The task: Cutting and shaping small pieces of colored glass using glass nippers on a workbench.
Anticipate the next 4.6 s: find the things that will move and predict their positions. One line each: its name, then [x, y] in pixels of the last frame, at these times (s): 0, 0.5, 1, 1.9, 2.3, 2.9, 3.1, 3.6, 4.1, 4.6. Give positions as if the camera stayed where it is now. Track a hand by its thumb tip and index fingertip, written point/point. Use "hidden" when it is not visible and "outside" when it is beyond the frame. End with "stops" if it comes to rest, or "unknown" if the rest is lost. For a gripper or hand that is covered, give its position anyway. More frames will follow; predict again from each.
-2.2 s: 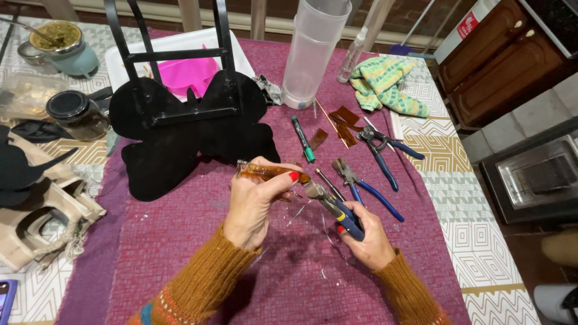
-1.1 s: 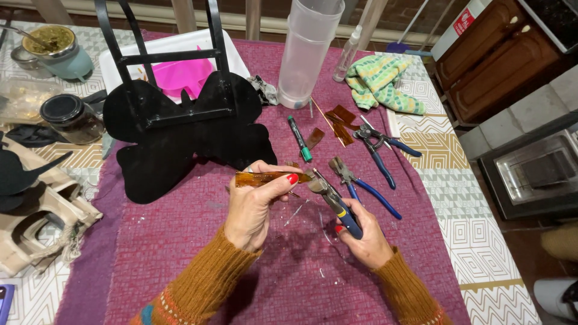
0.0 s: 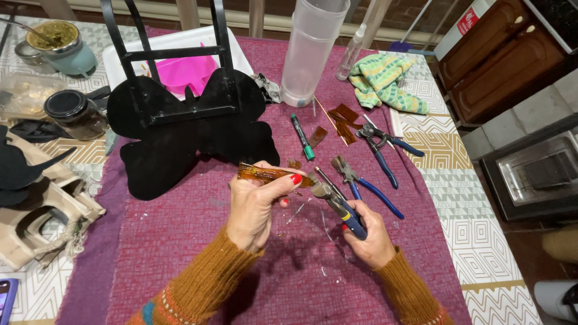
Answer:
long amber glass strip: [275, 176] [275, 178] [277, 180] [278, 165] stops

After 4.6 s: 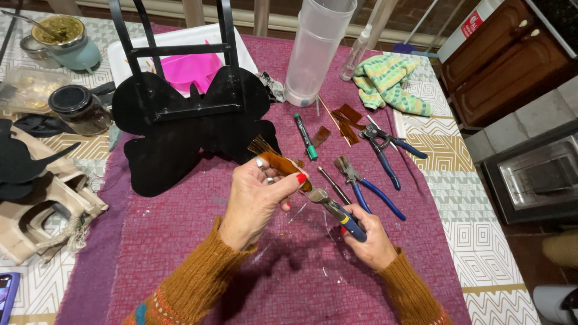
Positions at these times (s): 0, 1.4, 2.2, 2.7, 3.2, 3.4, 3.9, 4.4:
long amber glass strip: [282, 164] [306, 172] [310, 179] stops
left hand: [299, 177]/[295, 169] [299, 179]/[304, 167] [300, 187]/[306, 174] stops
right hand: [346, 235]/[340, 217] [346, 230]/[343, 205] [347, 234]/[341, 211] [346, 234]/[340, 213] [347, 232]/[340, 212] [346, 233]/[340, 212] [347, 233]/[340, 210] [347, 234]/[342, 216]

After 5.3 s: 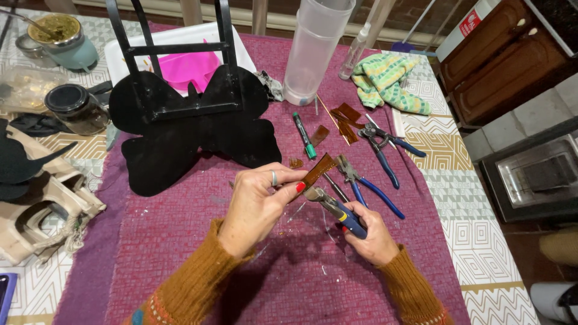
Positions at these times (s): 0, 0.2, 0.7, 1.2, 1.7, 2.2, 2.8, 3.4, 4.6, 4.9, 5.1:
long amber glass strip: [309, 179] [309, 180] [308, 170] [297, 176] [301, 182] [302, 172] [294, 174] [288, 170] [301, 235] [306, 253] [307, 253]
nippers with blue and yellow handles: [338, 209] [338, 211] [343, 202] [347, 195] [344, 196] [345, 196] [344, 196] [347, 192] [391, 183] [398, 195] [398, 194]
left hand: [298, 188]/[304, 174] [298, 188]/[305, 175] [298, 178]/[302, 169] [301, 182]/[289, 148] [294, 172]/[301, 167] [289, 162]/[286, 155] [285, 160]/[286, 162] [275, 155]/[278, 156] [292, 226]/[294, 209] [300, 242]/[299, 223] [295, 217]/[291, 208]
right hand: [345, 233]/[339, 213] [346, 232]/[341, 213] [349, 229]/[345, 210] [352, 224]/[349, 205] [350, 226]/[348, 206] [349, 224]/[347, 207] [350, 226]/[348, 210] [351, 224]/[349, 208] [386, 210]/[419, 196] [392, 224]/[431, 205] [391, 221]/[432, 201]

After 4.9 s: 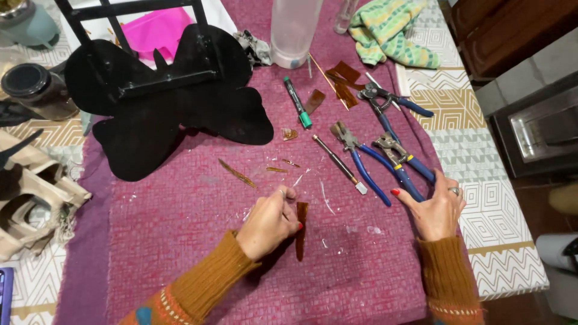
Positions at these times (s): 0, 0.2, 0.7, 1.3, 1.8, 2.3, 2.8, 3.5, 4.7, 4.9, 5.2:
long amber glass strip: [301, 231] [301, 231] [301, 231] [301, 231] [303, 221] [282, 178] [282, 155] [311, 140] [327, 146] stops
nippers with blue and yellow handles: [401, 162] [401, 161] [401, 161] [401, 161] [397, 162] [415, 172] [351, 183] [359, 185] [344, 194] stops
left hand: [294, 220]/[293, 199] [287, 193]/[282, 185] [291, 125]/[291, 126] [309, 179]/[294, 180] [298, 230]/[288, 219] [286, 184]/[288, 170] [278, 141]/[285, 149] [295, 165]/[300, 149] [302, 174]/[309, 156] stops
right hand: [394, 193]/[437, 171] [393, 191]/[438, 166] [393, 188]/[435, 166] [392, 191]/[437, 167] [393, 191]/[429, 173] [415, 188]/[432, 173] [355, 198]/[358, 183] [361, 203]/[369, 181] [357, 217]/[355, 190] stops

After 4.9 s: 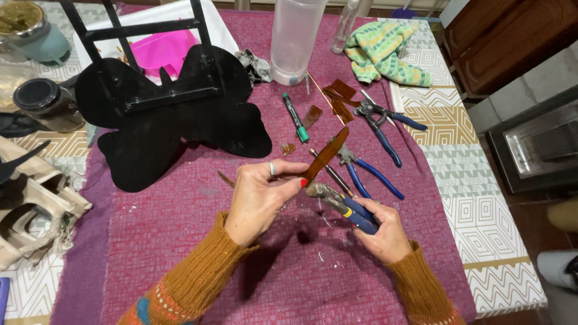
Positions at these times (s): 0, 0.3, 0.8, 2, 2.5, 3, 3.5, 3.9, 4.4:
long amber glass strip: [325, 156] [324, 156] [321, 155] [322, 164] [291, 145] [280, 152] [273, 198] [232, 175] [242, 179]
nippers with blue and yellow handles: [343, 205] [343, 205] [343, 204] [341, 207] [352, 193] [383, 169] [390, 167] stops
left hand: [301, 182]/[307, 166] [302, 181]/[306, 166] [301, 180]/[304, 164] [298, 184]/[303, 171] [292, 171]/[288, 149] [288, 160]/[287, 161] [281, 211]/[262, 174] [224, 181]/[217, 166] [231, 193]/[228, 178]
right hand: [355, 228]/[353, 201] [355, 229]/[354, 200] [356, 227]/[353, 198] [354, 227]/[352, 203] [361, 219]/[361, 196] [374, 198]/[401, 176] [379, 192]/[417, 172] [316, 223]/[310, 211] [291, 204]/[290, 199]

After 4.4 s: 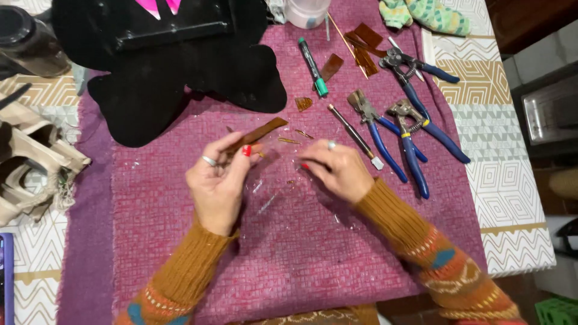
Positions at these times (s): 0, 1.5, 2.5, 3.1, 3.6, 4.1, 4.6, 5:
long amber glass strip: [256, 135] [340, 196] stops
small amber glass piece: [303, 103] hidden [342, 155] [336, 161] stops
pen-style glass cutter: [355, 136] [355, 136] [355, 136] [355, 136] [355, 136] [359, 133] [362, 133] [376, 138]
left hand: [243, 151]/[240, 134] [311, 117]/[307, 115] [336, 157]/[345, 147] [322, 154]/[337, 144] [329, 167]/[339, 148] [316, 156]/[332, 140] [329, 164]/[336, 146] [325, 162]/[336, 143]
right hand: [307, 166]/[306, 160] [345, 183]/[341, 152] [353, 160]/[349, 145] [350, 165]/[349, 144] [348, 171]/[354, 139] [372, 157]/[378, 142] [369, 159]/[376, 144] [373, 149]/[380, 130]

